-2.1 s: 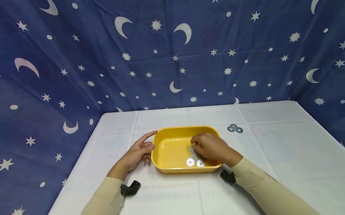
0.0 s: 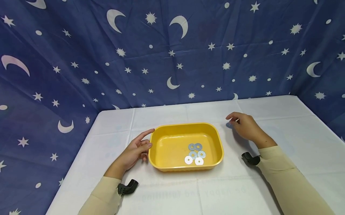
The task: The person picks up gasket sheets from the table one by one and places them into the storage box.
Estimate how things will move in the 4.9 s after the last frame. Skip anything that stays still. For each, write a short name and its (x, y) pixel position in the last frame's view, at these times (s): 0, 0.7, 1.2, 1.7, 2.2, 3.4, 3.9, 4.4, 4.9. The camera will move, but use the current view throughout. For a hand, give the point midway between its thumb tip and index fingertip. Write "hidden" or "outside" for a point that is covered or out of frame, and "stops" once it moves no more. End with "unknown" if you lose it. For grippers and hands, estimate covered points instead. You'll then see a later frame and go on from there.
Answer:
silver metal washer: hidden hidden (238, 125) (238, 125) (238, 126) (238, 126) (235, 126) (228, 125) (219, 127)
right hand: (229, 121) (234, 122) (235, 124) (236, 126) (236, 128) (236, 128) (233, 127) (226, 125) (217, 128)

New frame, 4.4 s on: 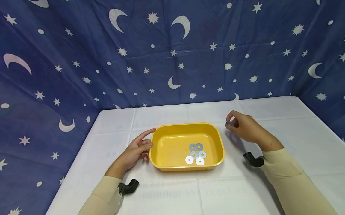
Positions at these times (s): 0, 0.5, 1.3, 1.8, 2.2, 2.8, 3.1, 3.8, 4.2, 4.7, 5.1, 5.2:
silver metal washer: (229, 125) (220, 127) (209, 135) (201, 143) (201, 146) (203, 149) (204, 151) stops
right hand: (227, 126) (219, 128) (206, 136) (201, 144) (200, 146) (201, 148) (202, 149) (203, 147) (202, 147) (201, 140) (213, 125) (217, 122)

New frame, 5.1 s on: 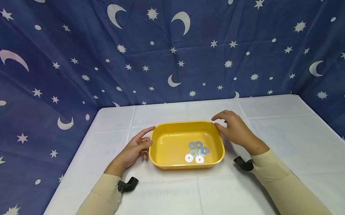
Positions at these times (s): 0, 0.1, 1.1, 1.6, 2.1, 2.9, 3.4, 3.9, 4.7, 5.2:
silver metal washer: (233, 121) (233, 121) (234, 121) (234, 121) (234, 122) (233, 121) (235, 122) (235, 123) (236, 128) (229, 135)
right hand: (213, 123) (217, 120) (232, 122) (233, 122) (233, 123) (232, 122) (233, 124) (234, 124) (234, 126) (228, 135)

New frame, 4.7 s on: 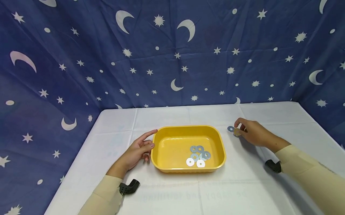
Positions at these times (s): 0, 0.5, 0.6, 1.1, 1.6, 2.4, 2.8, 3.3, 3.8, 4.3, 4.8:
silver metal washer: (237, 133) (231, 139) (230, 140) (223, 142) (208, 145) (191, 142) (188, 145) (186, 150) stops
right hand: (235, 130) (229, 140) (229, 141) (222, 143) (208, 145) (190, 142) (186, 145) (184, 149) stops

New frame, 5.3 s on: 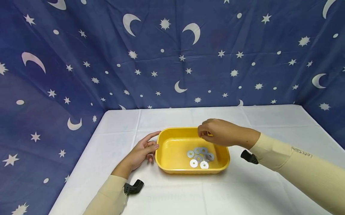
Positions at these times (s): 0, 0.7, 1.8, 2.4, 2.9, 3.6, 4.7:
right hand: (201, 138) (226, 132) (234, 132) (233, 132) (233, 132) (233, 132) (235, 135)

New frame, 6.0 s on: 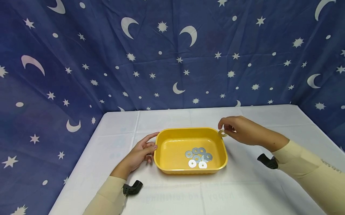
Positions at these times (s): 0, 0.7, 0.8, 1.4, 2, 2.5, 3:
silver metal washer: (223, 133) (206, 141) (203, 142) (191, 144) (184, 154) (182, 158) (183, 159)
right hand: (222, 133) (204, 142) (201, 142) (189, 143) (183, 151) stops

